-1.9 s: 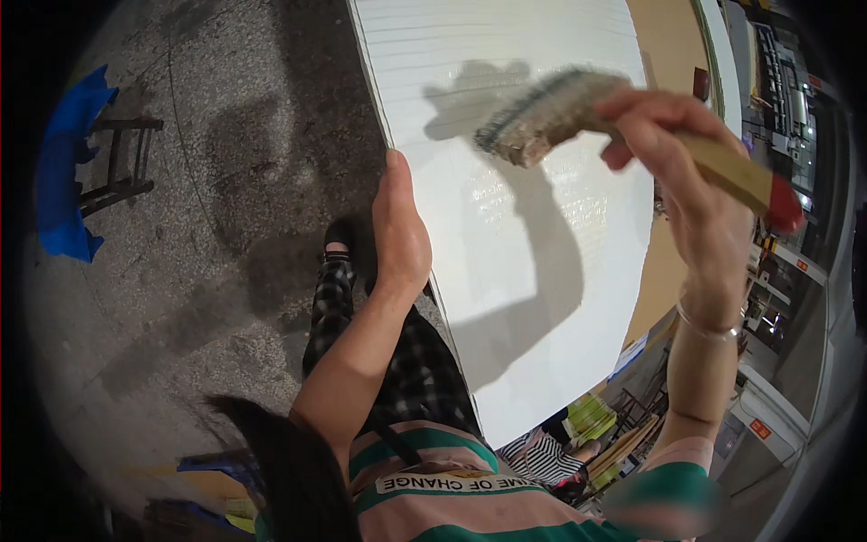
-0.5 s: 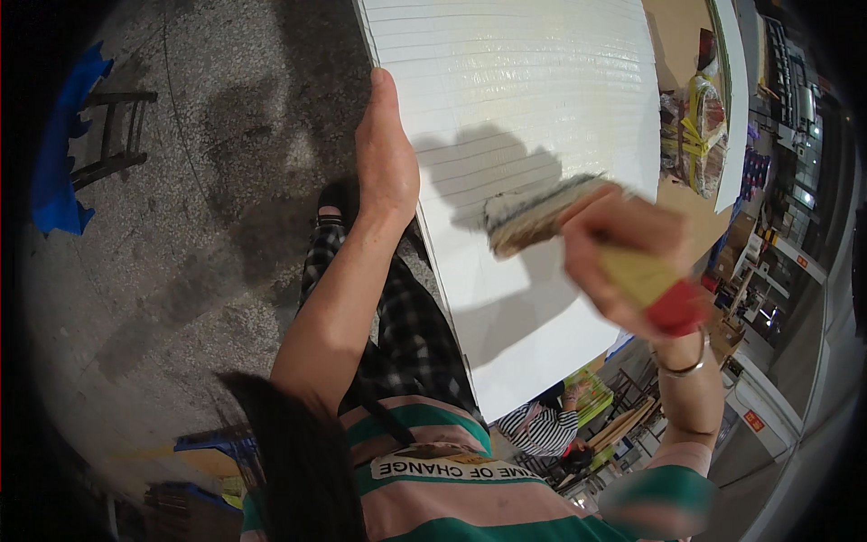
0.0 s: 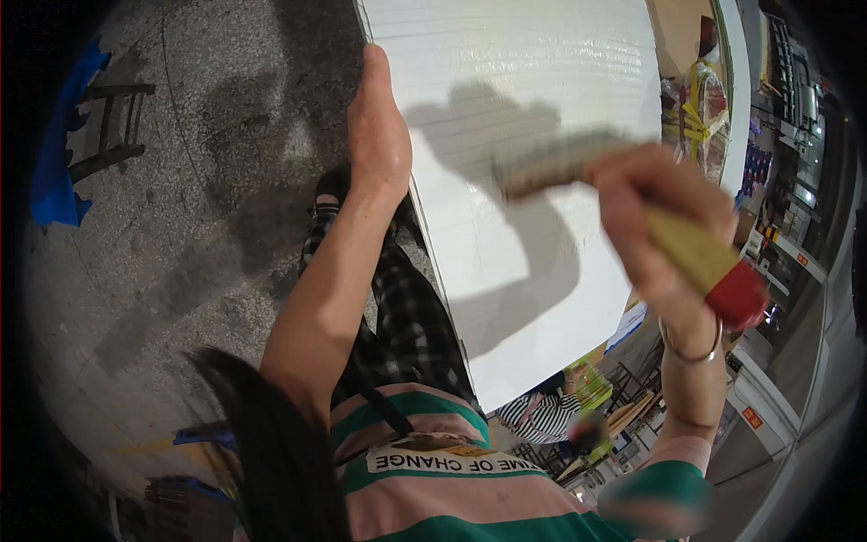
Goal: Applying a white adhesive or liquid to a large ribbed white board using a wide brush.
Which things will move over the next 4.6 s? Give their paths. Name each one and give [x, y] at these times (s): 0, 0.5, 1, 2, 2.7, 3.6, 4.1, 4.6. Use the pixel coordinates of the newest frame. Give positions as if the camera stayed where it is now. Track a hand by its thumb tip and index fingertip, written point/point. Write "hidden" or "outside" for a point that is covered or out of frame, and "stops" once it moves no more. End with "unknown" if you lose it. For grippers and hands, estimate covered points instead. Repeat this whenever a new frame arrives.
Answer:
wide wooden brush with red-tipped handle: [623, 196] [644, 164] [611, 256] [566, 287] [606, 243] [692, 55] [667, 9] [671, 84]
left hand: [364, 54]/[384, 55] [375, 115]/[402, 99] [378, 118]/[394, 101] [387, 114]/[414, 100] [352, 138]/[385, 122] [333, 96]/[352, 91] [318, 106]/[341, 94] [305, 111]/[330, 98]
right hand: [596, 190]/[608, 192] [677, 193]/[653, 148] [598, 248]/[597, 242] [557, 293]/[565, 294] [610, 248]/[612, 247] [699, 55]/[684, 58] [683, 12]/[668, 18] [681, 82]/[671, 92]

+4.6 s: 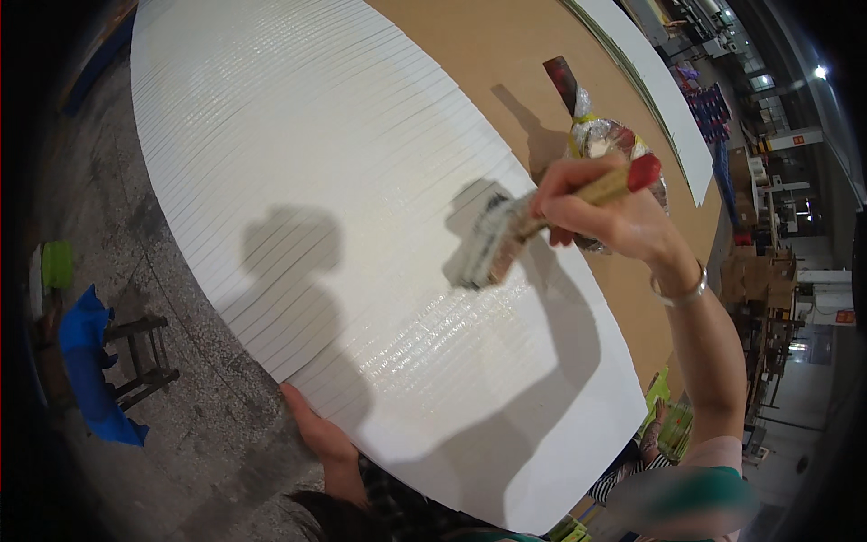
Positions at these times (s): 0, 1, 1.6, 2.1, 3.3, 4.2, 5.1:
wide wooden brush with red-tipped handle: [542, 214] [644, 307] [600, 261] [596, 225] [642, 374] [588, 263] [603, 336]
left hand: [277, 388]/[296, 355] [273, 380]/[291, 352] [268, 383]/[280, 357] [270, 382]/[283, 356] [262, 378]/[274, 353] [262, 380]/[275, 350] [265, 364]/[285, 334]
right hand: [549, 206]/[549, 220] [661, 323]/[649, 307] [589, 249]/[586, 252] [591, 213]/[591, 226] [644, 364]/[642, 379] [589, 238]/[587, 254] [607, 342]/[605, 340]

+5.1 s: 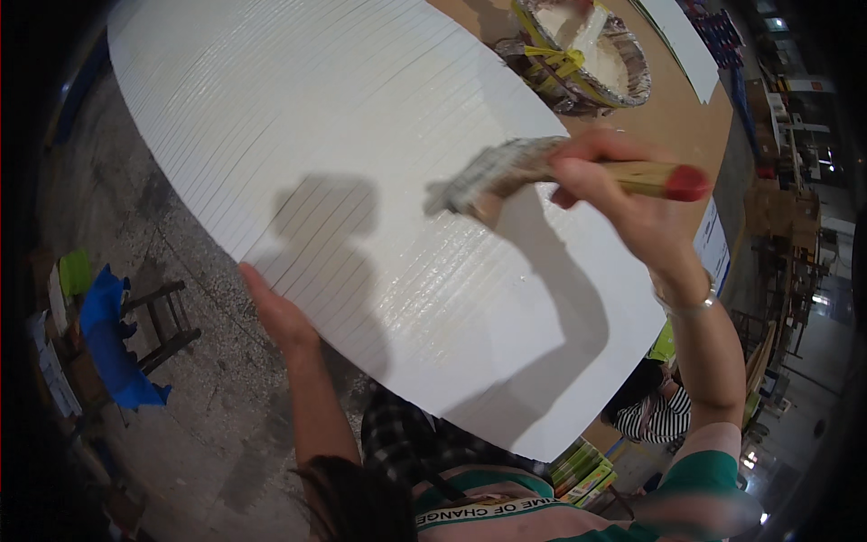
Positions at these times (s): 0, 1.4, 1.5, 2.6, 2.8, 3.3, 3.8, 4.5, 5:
wide wooden brush with red-tipped handle: [555, 171] [313, 31] [319, 44] [375, 230] [441, 293] [473, 361] [534, 369] [576, 355] [699, 36]
left hand: [238, 268]/[265, 248] [326, 289]/[361, 264] [324, 290]/[359, 265] [371, 346]/[390, 310] [373, 343]/[397, 306] [365, 336]/[399, 302] [364, 345]/[389, 304] [355, 352]/[367, 315] [342, 363]/[345, 331]
right hand: [554, 167]/[566, 185] outside/[334, 14] [300, 0]/[337, 23] [355, 243]/[398, 222] [398, 296]/[448, 272] [464, 369]/[495, 360] [520, 360]/[552, 351] [565, 361]/[587, 338] [731, 8]/[698, 9]

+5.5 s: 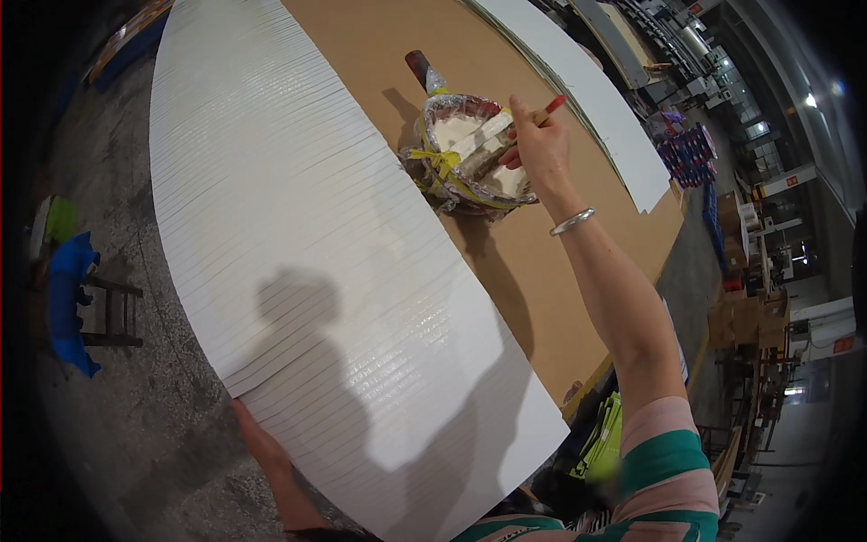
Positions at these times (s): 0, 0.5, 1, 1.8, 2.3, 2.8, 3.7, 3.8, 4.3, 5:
wide wooden brush with red-tipped handle: [508, 142] [547, 136] [550, 146] [486, 421] [486, 442] [486, 420] [450, 403] [416, 286] [421, 255] [422, 248]
left hand: [230, 403]/[243, 386] [230, 401]/[244, 382] [230, 399]/[243, 383] [251, 406]/[271, 384] [253, 402]/[274, 381] [257, 413]/[280, 392] [263, 422]/[286, 402] [263, 423]/[285, 402] [256, 432]/[272, 411] [257, 433]/[267, 413]
right hand: [517, 98]/[517, 134] [589, 99]/[557, 125] [587, 127]/[557, 135] [500, 430]/[493, 427] [487, 450]/[492, 444] [473, 422]/[482, 414] [434, 382]/[450, 377] [412, 289]/[424, 289] [422, 247]/[424, 253] [430, 223]/[436, 236]

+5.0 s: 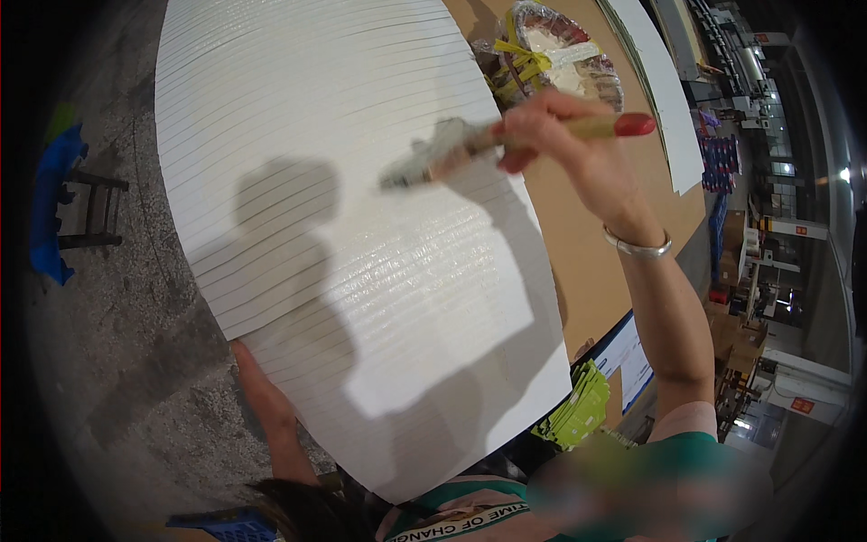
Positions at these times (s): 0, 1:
wide wooden brush with red-tipped handle: [499, 141] [561, 313]
right hand: [522, 113]/[517, 133] [547, 316]/[552, 323]

